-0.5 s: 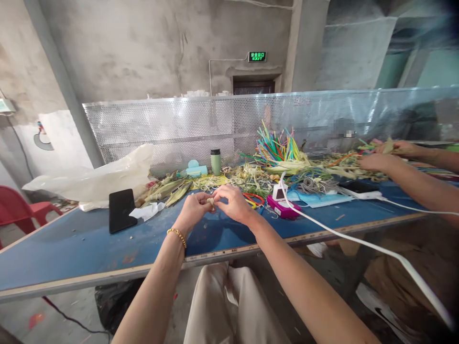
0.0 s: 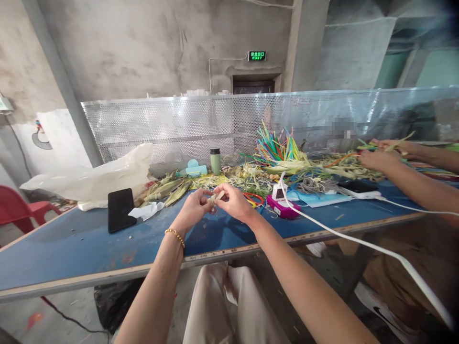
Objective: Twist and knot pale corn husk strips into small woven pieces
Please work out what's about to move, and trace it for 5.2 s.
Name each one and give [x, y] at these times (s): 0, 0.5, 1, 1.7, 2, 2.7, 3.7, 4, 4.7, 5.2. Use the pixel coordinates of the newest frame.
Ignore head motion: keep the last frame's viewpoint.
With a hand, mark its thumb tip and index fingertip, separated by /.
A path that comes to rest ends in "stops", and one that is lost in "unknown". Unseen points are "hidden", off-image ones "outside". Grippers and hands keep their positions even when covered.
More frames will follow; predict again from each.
left hand: [219, 205]/[215, 196] [220, 200]/[216, 193] [218, 201]/[216, 199] [215, 197]/[214, 195] [213, 196]/[209, 197] [216, 198]/[210, 197] [218, 199]/[209, 199] [217, 198]/[208, 194] [219, 201]/[214, 192] [221, 203]/[213, 200]

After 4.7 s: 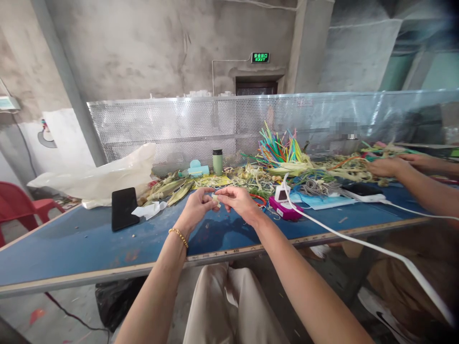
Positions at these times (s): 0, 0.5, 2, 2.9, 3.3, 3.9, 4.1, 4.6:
left hand: [222, 202]/[217, 192] [224, 203]/[217, 201] [218, 198]/[214, 202] [214, 193]/[212, 197] [216, 192]/[211, 199] stops

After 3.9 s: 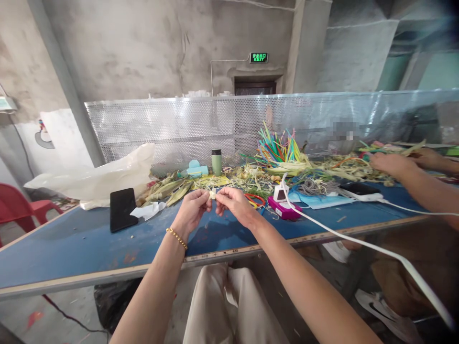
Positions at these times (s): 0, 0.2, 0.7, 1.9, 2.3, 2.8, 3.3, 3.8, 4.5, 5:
left hand: [214, 192]/[209, 200] [215, 192]/[212, 199] [215, 195]/[212, 201] [211, 201]/[216, 196] [218, 194]/[217, 201] [220, 195]/[218, 200] [223, 198]/[220, 201] [227, 203]/[224, 206] [221, 198]/[216, 201] [218, 199]/[213, 203]

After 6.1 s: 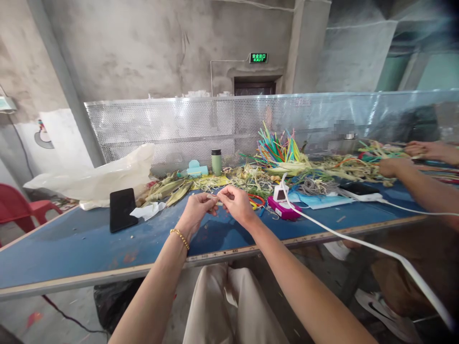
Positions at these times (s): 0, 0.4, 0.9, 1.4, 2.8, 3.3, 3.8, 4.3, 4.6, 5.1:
left hand: [222, 199]/[219, 204] [221, 198]/[217, 201] [218, 196]/[214, 194] [213, 192]/[209, 190] [225, 200]/[224, 202] [225, 201]/[221, 206] [218, 206]/[218, 206] [219, 206]/[220, 206] [223, 200]/[220, 200] [223, 201]/[219, 200]
right hand: [218, 195]/[220, 198] [222, 190]/[223, 194] [214, 200]/[218, 209] [217, 202]/[220, 209] [219, 192]/[221, 197] [220, 192]/[222, 198] [220, 192]/[221, 195] [217, 198]/[219, 201] stops

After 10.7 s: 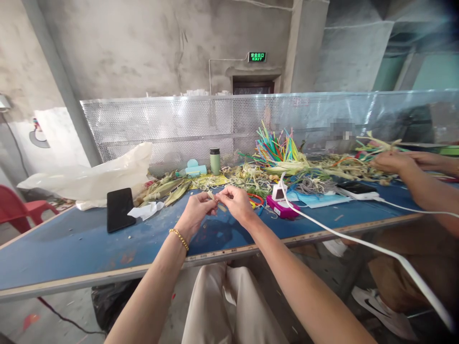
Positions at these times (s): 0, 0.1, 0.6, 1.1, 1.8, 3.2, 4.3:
left hand: [220, 204]/[218, 204] [222, 203]/[219, 204] [218, 193]/[219, 202] [225, 200]/[221, 209] [225, 204]/[222, 208] [213, 207]/[214, 210] [217, 207]/[217, 203]

